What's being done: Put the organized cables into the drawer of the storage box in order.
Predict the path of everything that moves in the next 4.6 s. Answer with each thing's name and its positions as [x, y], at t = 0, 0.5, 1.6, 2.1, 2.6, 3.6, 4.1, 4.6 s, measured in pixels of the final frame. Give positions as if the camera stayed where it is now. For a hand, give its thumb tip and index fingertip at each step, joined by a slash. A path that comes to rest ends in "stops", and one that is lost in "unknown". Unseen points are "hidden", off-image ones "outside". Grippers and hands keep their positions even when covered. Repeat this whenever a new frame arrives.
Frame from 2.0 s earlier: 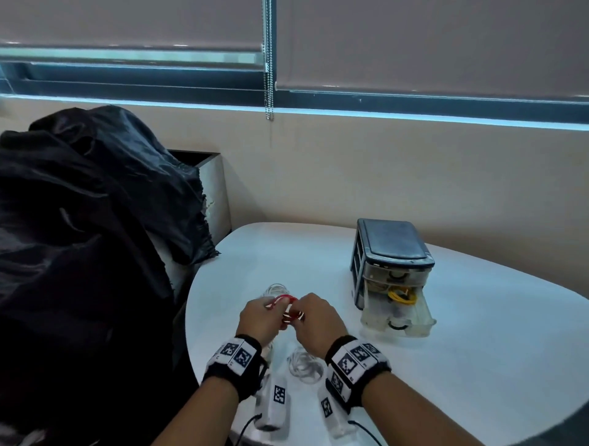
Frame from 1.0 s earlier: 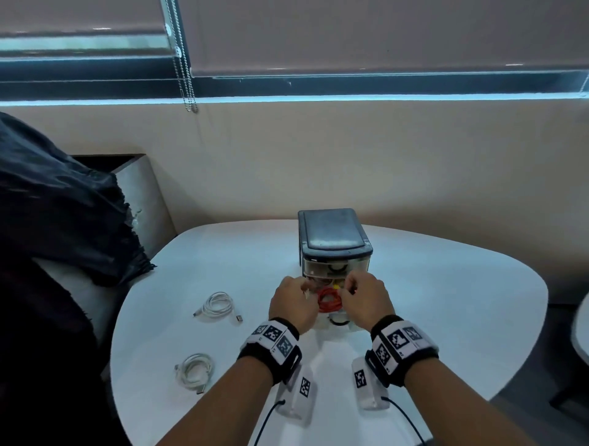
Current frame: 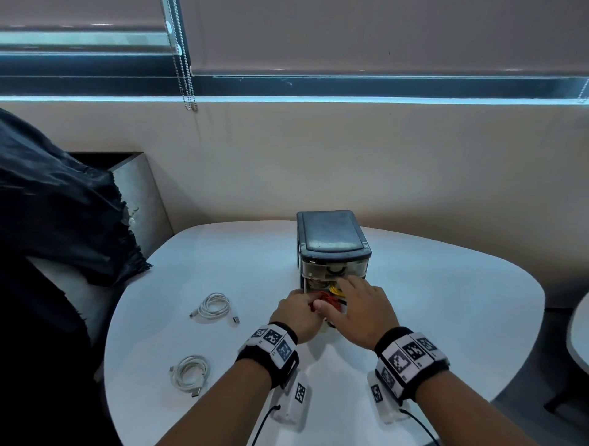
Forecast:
translucent drawer with black handle: [331, 309] [331, 309] [325, 285] stops
translucent drawer with black handle: hidden hidden [324, 302] [324, 302] [324, 302] [324, 302] [324, 302] [337, 300]
left hand: [322, 303]/[331, 302] [314, 286]/[318, 277] [304, 269]/[316, 223] [301, 262]/[318, 242] [311, 260]/[320, 241] [265, 278]/[268, 264] [257, 289]/[266, 268] [314, 276]/[325, 249]
right hand: [319, 301]/[333, 292] [331, 299]/[336, 295] [336, 274]/[338, 244] [336, 276]/[337, 263] [336, 272]/[341, 274] [297, 280]/[303, 278] [315, 322]/[325, 307] [326, 327]/[330, 296]

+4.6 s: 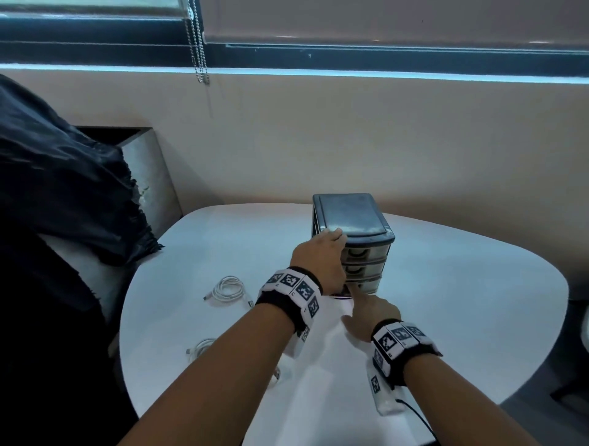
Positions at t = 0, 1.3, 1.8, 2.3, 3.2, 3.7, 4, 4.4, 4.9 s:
coiled white cable: [274, 375] [274, 375] [264, 362] [274, 322] [293, 310] [293, 314] [300, 305] [309, 315] [298, 308]
translucent drawer with black handle: [360, 288] [348, 308] stops
left hand: [336, 262]/[346, 234] [263, 364]/[259, 324] [271, 352]/[261, 350] [271, 313]/[287, 308] [290, 285]/[308, 283] [292, 292]/[302, 287] [299, 295]/[314, 274] [297, 302]/[321, 294] [298, 285]/[302, 296]
right hand: [344, 314]/[347, 282] [272, 385]/[277, 337] [272, 354]/[281, 362] [288, 309]/[301, 315] [307, 295]/[310, 304] [302, 296]/[312, 301] [312, 289]/[321, 296] [312, 291]/[319, 300] [311, 296]/[312, 300]

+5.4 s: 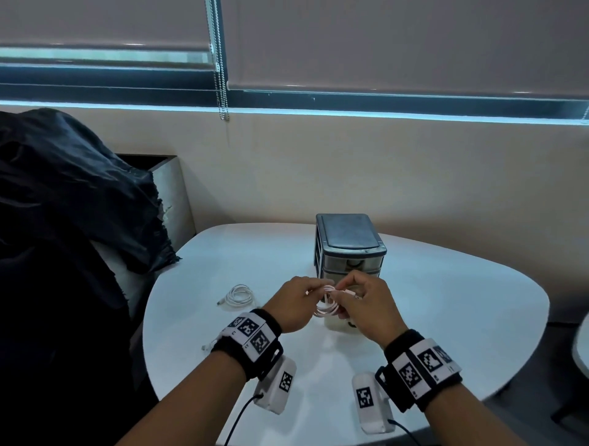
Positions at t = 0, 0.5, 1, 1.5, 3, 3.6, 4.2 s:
coiled white cable: [327, 302] [347, 299] [338, 297] hidden hidden hidden hidden
coiled white cable: [209, 348] [209, 348] [209, 348] [209, 348] [342, 293] [350, 299] hidden
left hand: [325, 285]/[337, 286] [352, 303]/[323, 254] [332, 267]/[336, 234] [329, 264]/[338, 239] [332, 272]/[318, 245] [331, 301]/[332, 298] [307, 295]/[301, 281]
right hand: [334, 293]/[339, 294] [361, 297]/[357, 298] [331, 304]/[340, 315] [320, 296]/[326, 305] [348, 299]/[347, 299] [353, 299]/[353, 298] [326, 291]/[334, 299]

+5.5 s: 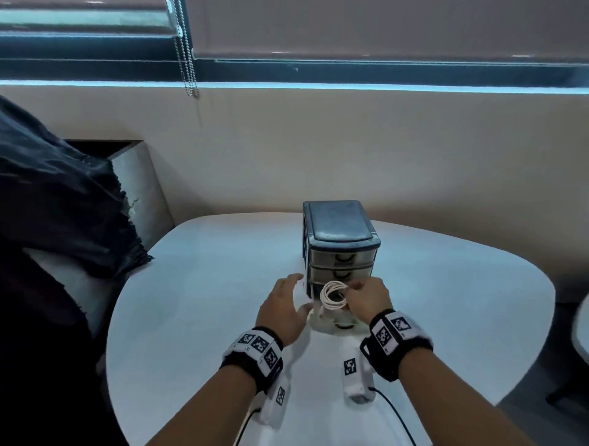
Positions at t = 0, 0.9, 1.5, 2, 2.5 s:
gray three-drawer storage box: [340, 247] [340, 247] [340, 248] [255, 255] [253, 252]
translucent drawer with black handle: [339, 318] [344, 292] [258, 297] stops
left hand: [309, 303]/[303, 276] [315, 297]/[305, 308] [326, 286]/[309, 251] [220, 260]/[244, 260] [221, 255]/[246, 259]
right hand: [347, 294]/[341, 297] [365, 284]/[372, 286] [383, 245]/[366, 249] [293, 244]/[274, 249] [288, 231]/[276, 243]

